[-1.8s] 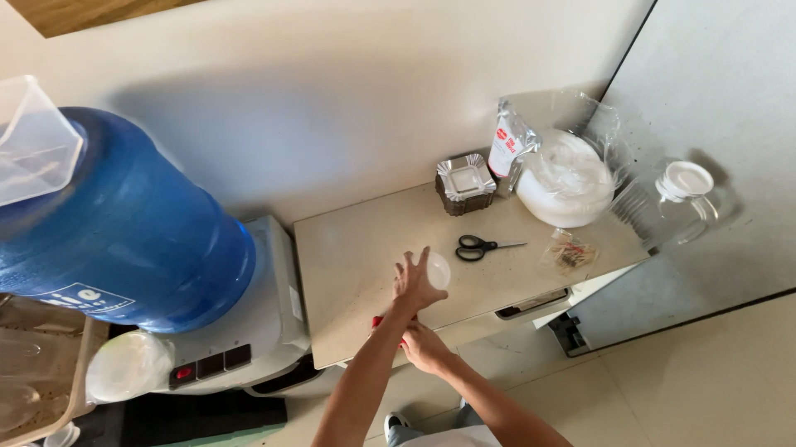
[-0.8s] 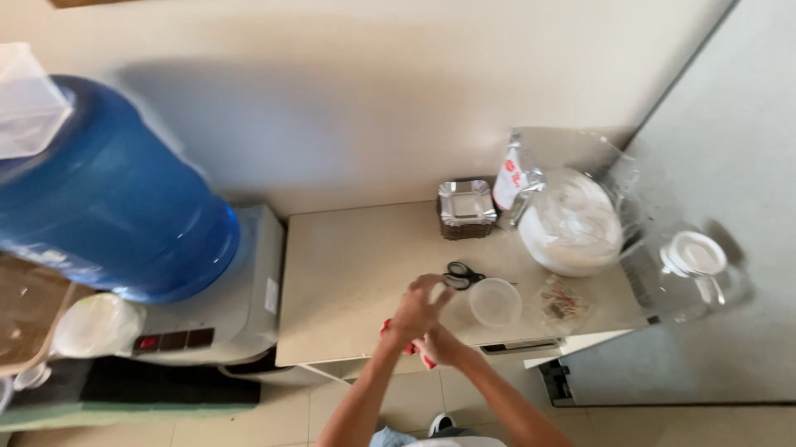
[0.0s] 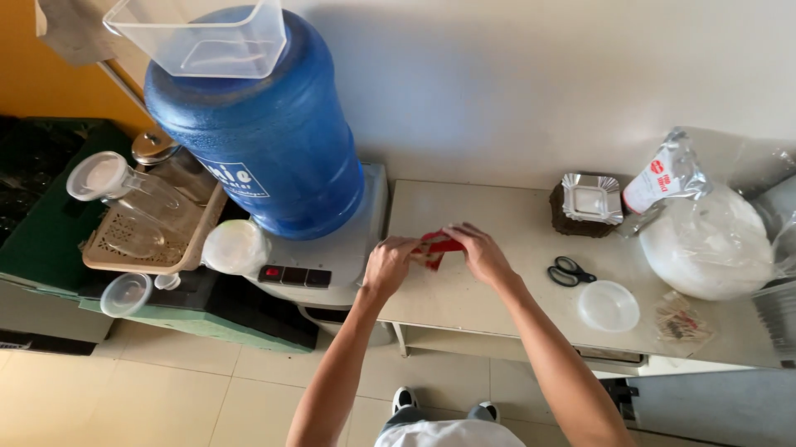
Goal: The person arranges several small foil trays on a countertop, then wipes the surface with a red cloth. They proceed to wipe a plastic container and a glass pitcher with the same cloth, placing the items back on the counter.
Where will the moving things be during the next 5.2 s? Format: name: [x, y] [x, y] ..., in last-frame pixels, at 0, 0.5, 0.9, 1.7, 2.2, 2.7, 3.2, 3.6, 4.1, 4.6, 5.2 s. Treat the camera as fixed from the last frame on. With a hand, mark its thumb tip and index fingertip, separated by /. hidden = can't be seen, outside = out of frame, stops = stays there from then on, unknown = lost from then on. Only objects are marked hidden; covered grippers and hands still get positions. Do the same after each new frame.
red patterned cloth: [438, 246] [429, 271] [431, 278] [426, 288] [426, 267] [429, 234] [431, 211] [433, 209] [432, 210] [433, 233] [433, 261]
left hand: [403, 257]/[418, 242] [421, 293]/[425, 276] [426, 309]/[424, 280] [420, 313]/[412, 287] [417, 295]/[410, 265] [421, 259]/[414, 233] [425, 232]/[420, 208] [426, 223]/[422, 201] [425, 229]/[421, 206] [429, 253]/[424, 230] [425, 289]/[423, 262]
right hand: [466, 250]/[444, 231] [438, 294]/[438, 269] [437, 309]/[434, 278] [426, 323]/[428, 288] [419, 295]/[426, 267] [420, 257]/[427, 233] [424, 233]/[430, 211] [425, 225]/[432, 203] [425, 228]/[432, 207] [427, 253]/[433, 231] [427, 289]/[433, 262]

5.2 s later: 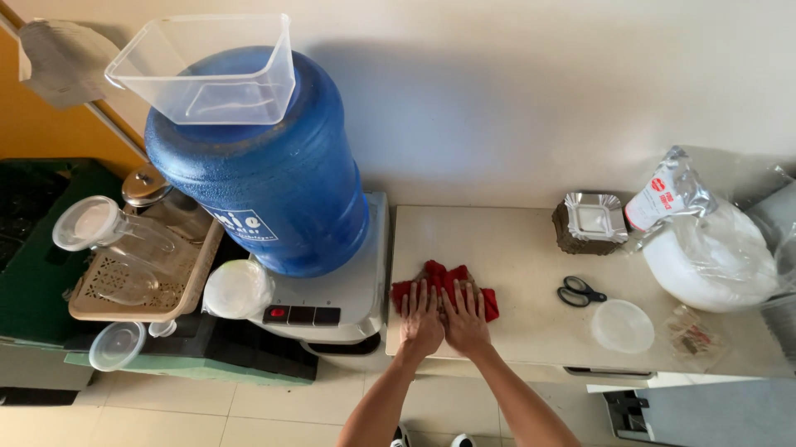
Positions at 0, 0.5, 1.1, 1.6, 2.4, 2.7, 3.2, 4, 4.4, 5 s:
red patterned cloth: [444, 287] [450, 323] [457, 323] [467, 275] [469, 245] [470, 242] [467, 246] [477, 284] [483, 311] [492, 342]
left hand: [439, 316]/[434, 288] [444, 351]/[439, 323] [452, 351]/[447, 322] [465, 296]/[456, 270] [466, 262]/[458, 239] [466, 257]/[459, 235] [465, 257]/[457, 237] [475, 304]/[464, 280] [481, 338]/[471, 307] [486, 374]/[478, 338]
right hand: [440, 316]/[443, 287] [448, 353]/[451, 323] [455, 357]/[459, 326] [466, 298]/[469, 273] [466, 264]/[470, 243] [466, 258]/[471, 238] [464, 258]/[468, 236] [475, 310]/[476, 284] [480, 339]/[483, 310] [491, 370]/[494, 341]

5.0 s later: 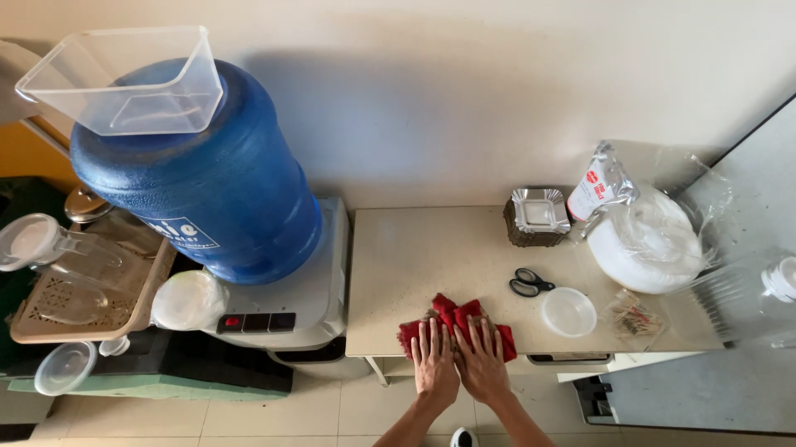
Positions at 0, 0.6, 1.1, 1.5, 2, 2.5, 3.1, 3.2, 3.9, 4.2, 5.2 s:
red patterned cloth: [455, 327] [460, 291] [459, 255] [457, 235] [457, 226] [459, 230] [468, 265] [468, 273] [464, 313] [459, 333] [409, 330]
black-handled scissors: [535, 284] [535, 284] [535, 284] [535, 284] [535, 284] [535, 284] [545, 286] [547, 290] [551, 297] stops
left hand: [450, 357]/[442, 324] [460, 314]/[448, 287] [459, 276]/[449, 252] [459, 252]/[448, 231] [460, 242]/[450, 221] [461, 248]/[452, 226] [466, 285]/[458, 261] [466, 295]/[459, 268] [457, 343]/[453, 311] [447, 355]/[446, 327] [392, 357]/[394, 333]
right hand: [456, 354]/[458, 325] [459, 316]/[460, 290] [458, 276]/[459, 253] [458, 254]/[459, 234] [460, 242]/[461, 223] [460, 248]/[462, 228] [466, 287]/[469, 263] [466, 295]/[469, 271] [460, 340]/[466, 311] [454, 356]/[459, 327] [409, 359]/[406, 329]

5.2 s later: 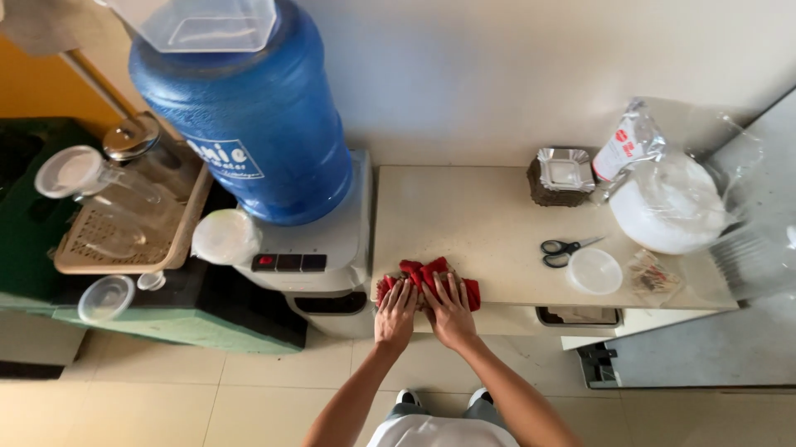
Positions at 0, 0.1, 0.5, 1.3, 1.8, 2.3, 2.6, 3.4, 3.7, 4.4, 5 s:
red patterned cloth: [427, 282] [419, 280] [408, 274] [480, 282] [514, 284] [510, 282] [472, 274] [477, 277] [476, 277] [487, 282] [487, 282]
small clear round plastic container: [593, 272] [593, 272] [593, 272] [593, 272] [593, 272] [593, 272] [593, 272] [593, 272] [589, 284] stops
clear round plastic lid: [596, 271] [596, 271] [596, 271] [596, 271] [596, 271] [596, 271] [596, 271] [596, 271] [591, 281] stops
left hand: [408, 307]/[412, 284] [402, 305]/[406, 283] [391, 304]/[390, 281] [462, 309]/[461, 284] [493, 310]/[495, 286] [469, 300]/[484, 286] [426, 280]/[442, 265] [459, 275]/[454, 274] [521, 281]/[517, 274] [570, 280]/[557, 262] [572, 279]/[560, 263]
right hand: [425, 310]/[424, 281] [419, 308]/[416, 279] [405, 304]/[400, 276] [485, 307]/[478, 281] [518, 307]/[514, 282] [512, 302]/[512, 283] [468, 295]/[474, 277] [554, 277]/[584, 252] [591, 277]/[615, 270] [606, 286]/[601, 278] [609, 288]/[605, 284]

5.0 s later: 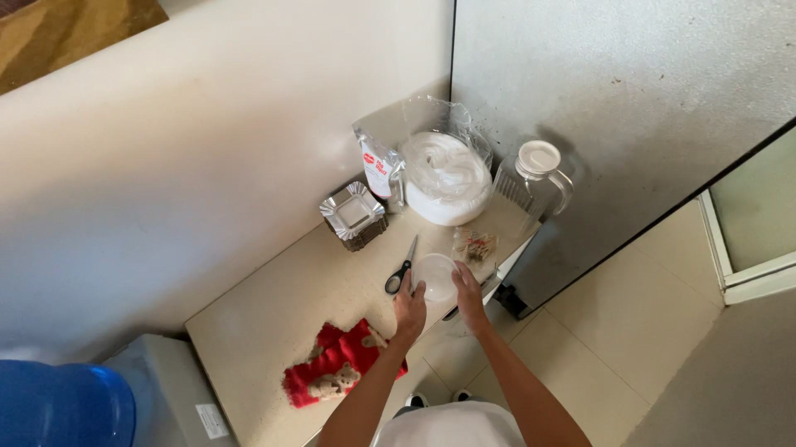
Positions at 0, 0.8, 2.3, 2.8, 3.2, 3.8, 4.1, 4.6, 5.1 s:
red patterned cloth: [341, 364] [341, 364] [302, 384] [304, 386] [249, 389] [271, 374] [259, 387] outside outside
small clear round plastic container: [435, 278] [338, 305] [218, 389] [232, 380] [232, 380] [252, 375] [256, 373] [219, 377] [215, 380]
clear round plastic lid: [435, 276] [336, 302] [219, 385] [231, 378] [231, 378] [255, 370] [260, 366] [230, 358] [234, 354]
left hand: [422, 284]/[408, 272] [320, 326]/[305, 316] [192, 418]/[172, 405] [259, 402]/[260, 395] [232, 372]/[209, 361] [255, 369]/[224, 363] [293, 384]/[255, 337] [255, 370]/[212, 338] [249, 365]/[210, 340]
right hand: [454, 268]/[454, 260] [354, 295]/[346, 276] [293, 370]/[295, 363] [304, 352]/[302, 341] [285, 325]/[286, 311] [298, 339]/[294, 326] [304, 369]/[275, 336] [245, 329]/[243, 332] [259, 321]/[250, 326]

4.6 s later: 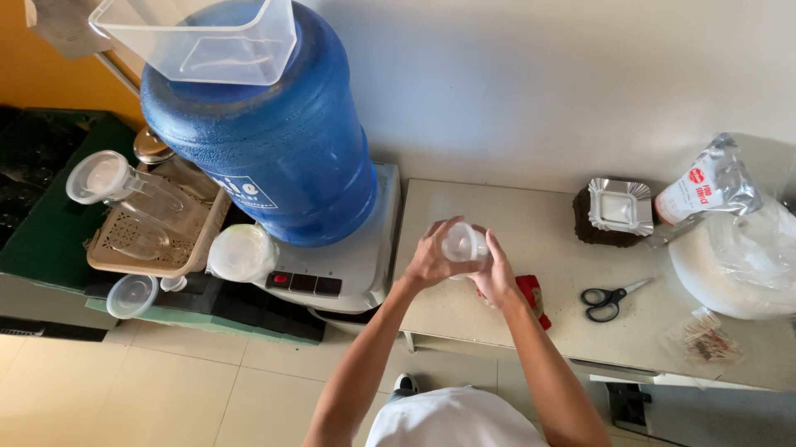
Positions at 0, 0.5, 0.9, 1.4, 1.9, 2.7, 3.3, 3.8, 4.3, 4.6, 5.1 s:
red patterned cloth: [526, 298] [526, 298] [526, 298] [526, 298] [526, 298] [526, 298] [526, 298] [506, 287] [478, 232] [471, 234] [475, 243]
small clear round plastic container: [464, 251] [464, 251] [467, 249] [438, 274] [433, 280] [412, 259] stops
clear round plastic lid: [463, 242] [464, 242] [429, 228] [411, 229] [412, 227] [439, 228] [422, 235] [428, 233] [466, 233] [469, 235] [471, 222]
left hand: [478, 268]/[459, 215] [479, 261]/[458, 216] [433, 229]/[422, 201] [378, 214]/[418, 198] [379, 213]/[414, 210] [431, 225]/[433, 220] [387, 211]/[426, 201] [394, 209]/[431, 199] [451, 214]/[473, 200] [459, 210]/[492, 201] [437, 198]/[480, 190]
right hand: [489, 231]/[467, 229] [492, 233]/[473, 229] [496, 234]/[465, 232] [459, 249]/[448, 257] [441, 271]/[455, 259] [466, 235]/[461, 226] [477, 227]/[475, 219] [490, 272]/[485, 259] [483, 236]/[485, 224] [480, 225]/[483, 210] [480, 258]/[474, 243]

